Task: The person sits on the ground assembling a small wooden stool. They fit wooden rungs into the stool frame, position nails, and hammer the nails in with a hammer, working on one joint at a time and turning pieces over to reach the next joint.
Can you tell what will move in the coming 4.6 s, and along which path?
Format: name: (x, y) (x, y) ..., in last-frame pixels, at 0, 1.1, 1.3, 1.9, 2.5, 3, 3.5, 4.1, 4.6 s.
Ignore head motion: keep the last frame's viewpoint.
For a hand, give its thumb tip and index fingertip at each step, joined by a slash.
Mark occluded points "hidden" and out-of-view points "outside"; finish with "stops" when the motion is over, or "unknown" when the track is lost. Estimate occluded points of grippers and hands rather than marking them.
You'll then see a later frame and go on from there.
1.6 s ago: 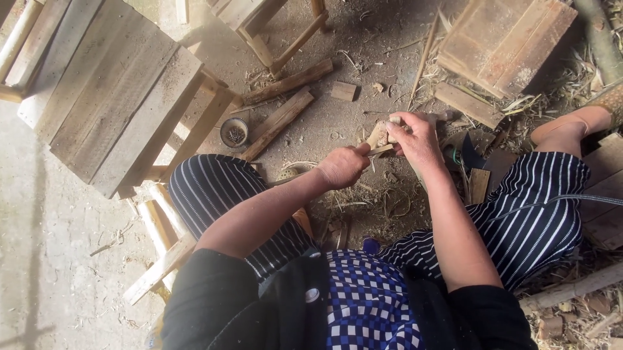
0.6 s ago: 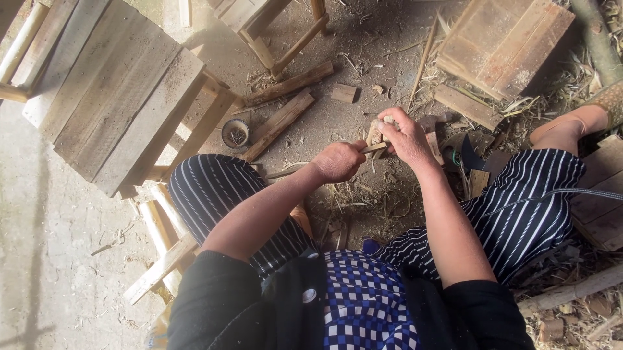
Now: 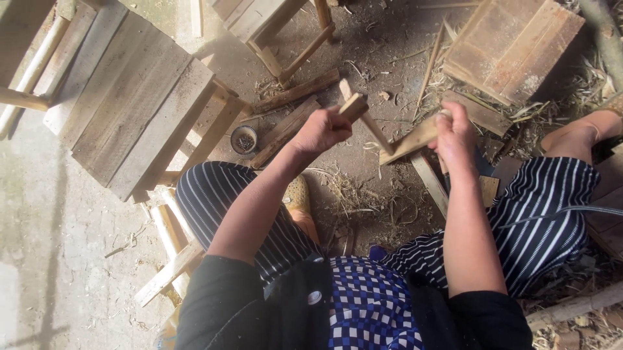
wooden slat with round rung attached: (358, 110) (320, 124) (328, 127) (336, 146) (336, 155) (327, 157) (327, 161) (327, 168) (336, 163)
flat wooden slat: (415, 139) (406, 152) (408, 153) (407, 160) (397, 173) (380, 147) (376, 143) (388, 147) (398, 149)
left hand: (351, 138)/(353, 133) (308, 84)/(311, 86) (316, 87)/(319, 88) (323, 111)/(324, 110) (324, 125)/(324, 124) (312, 128)/(312, 127) (314, 134)/(314, 132) (312, 137)/(311, 135) (321, 134)/(319, 133)
right hand: (435, 114)/(438, 102) (461, 119)/(455, 120) (458, 121)/(448, 122) (448, 128)/(445, 128) (419, 148)/(429, 148) (400, 152)/(403, 142) (374, 160)/(369, 141) (384, 157)/(386, 145) (387, 167)/(385, 153)

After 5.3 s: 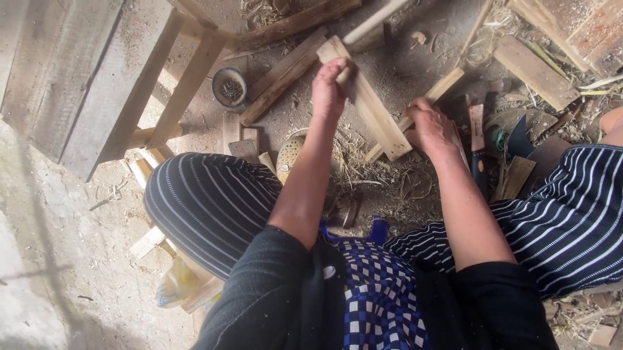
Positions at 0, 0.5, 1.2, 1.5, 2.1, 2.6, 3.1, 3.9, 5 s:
wooden slat with round rung attached: (365, 100) (345, 115) (346, 107) (348, 109) (346, 99) (347, 97) (343, 88) (342, 91) (346, 86)
flat wooden slat: (417, 113) (421, 123) (417, 120) (418, 117) (421, 109) (417, 108) (413, 103) (414, 102) (419, 98)
left hand: (339, 63)/(343, 61) (337, 74)/(336, 71) (328, 69)/(329, 67) (333, 74)/(332, 72) (361, 113)/(360, 112) (368, 135)/(367, 135) (365, 129)/(363, 130) (362, 130)/(362, 132) (368, 126)/(368, 128)
right hand: (411, 126)/(405, 116) (414, 142)/(411, 125) (408, 142)/(404, 124) (403, 141)/(402, 123) (396, 142)/(389, 125) (407, 133)/(411, 112) (452, 136)/(464, 117) (380, 126)/(394, 130) (385, 116)/(397, 122)

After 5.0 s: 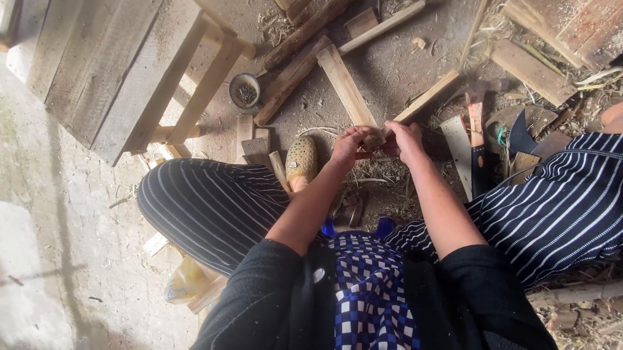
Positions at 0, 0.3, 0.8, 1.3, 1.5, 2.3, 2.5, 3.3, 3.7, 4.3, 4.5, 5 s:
claw hammer: (477, 138) (477, 138) (477, 138) (477, 138) (477, 138) (477, 138) (477, 138) (477, 121) (479, 137) (517, 142) (508, 143) (510, 149)
right hand: (387, 120)/(400, 127) (394, 122)/(409, 126) (396, 122)/(409, 125) (398, 121)/(411, 123) (394, 123)/(413, 113) (389, 142)/(389, 125) (389, 143)/(390, 127) (461, 123)/(475, 116) (474, 135)/(489, 134) (515, 131)/(525, 134) (509, 139)/(516, 141) (412, 128)/(424, 98)

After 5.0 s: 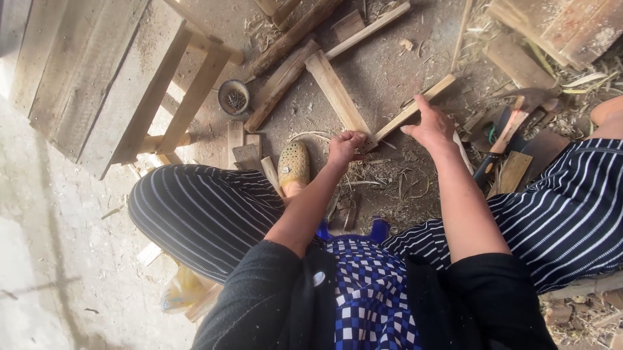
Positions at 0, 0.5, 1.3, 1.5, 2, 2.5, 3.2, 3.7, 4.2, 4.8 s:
left hand: (365, 135)/(364, 136) (365, 135)/(365, 137) (366, 135)/(366, 136) (366, 136)/(366, 137) (367, 137)/(367, 137) (367, 136)/(367, 137) (370, 141)/(370, 139) (375, 146)/(372, 141) stops
right hand: (405, 127)/(416, 97) (400, 131)/(411, 108) (388, 138)/(398, 122) (389, 138)/(398, 123) (391, 138)/(400, 117) (379, 144)/(382, 132) (379, 144)/(380, 132) (376, 141)/(375, 138) (373, 141)/(376, 142) (384, 127)/(384, 126)

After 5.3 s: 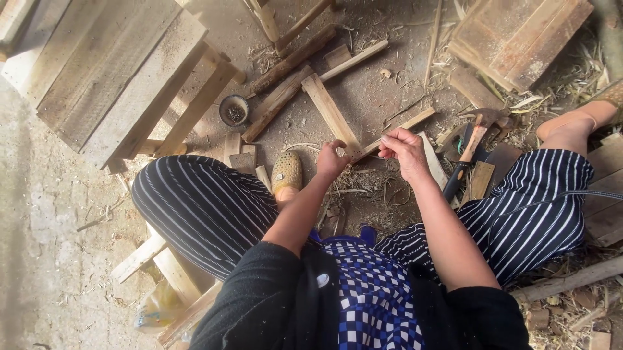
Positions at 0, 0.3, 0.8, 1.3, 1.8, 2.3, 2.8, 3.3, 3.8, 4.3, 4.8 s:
left hand: (350, 158)/(346, 148) (367, 141)/(368, 138) (379, 155)/(378, 154) (381, 158)/(379, 155) (365, 153)/(365, 151) (362, 156)/(361, 153) (362, 157)/(362, 155) stops
right hand: (383, 137)/(383, 140) (386, 139)/(387, 142) (387, 143)/(386, 147) (383, 151)/(383, 152) (386, 152)/(383, 154) (391, 172)/(390, 171) (390, 174)/(388, 172) (389, 175)/(386, 173) (386, 175)/(382, 172) (370, 168)/(365, 155) (369, 171)/(364, 159)

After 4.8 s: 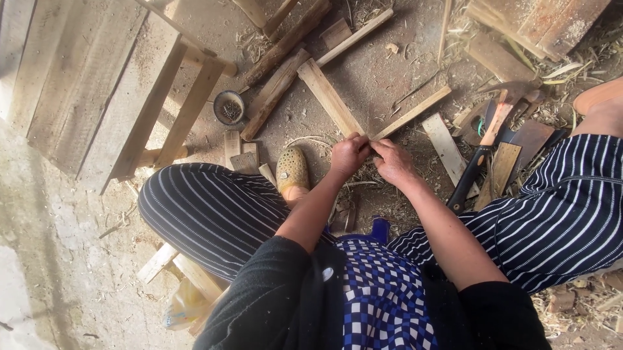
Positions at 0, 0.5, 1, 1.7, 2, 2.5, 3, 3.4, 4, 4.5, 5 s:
claw hammer: (490, 137) (490, 137) (488, 141) (489, 135) (436, 143) (412, 172) (414, 174) (412, 175) (414, 174) (431, 169) (404, 169)
left hand: (369, 148)/(366, 147) (370, 151)/(369, 148) (369, 151)/(367, 148) (368, 151)/(365, 148) (367, 150)/(365, 147) (368, 151)/(366, 149) (368, 151)/(365, 150) (368, 151)/(365, 150) (368, 150)/(365, 149) (367, 152)/(364, 144) (364, 149)/(347, 124)
right hand: (376, 160)/(370, 147) (393, 151)/(394, 130) (474, 163)/(492, 155) (467, 137)/(482, 141) (424, 147)/(426, 146) (407, 173)/(415, 174) (410, 176)/(419, 181) (409, 176)/(418, 181) (409, 176)/(419, 183) (420, 169)/(429, 179) (399, 168)/(405, 170)

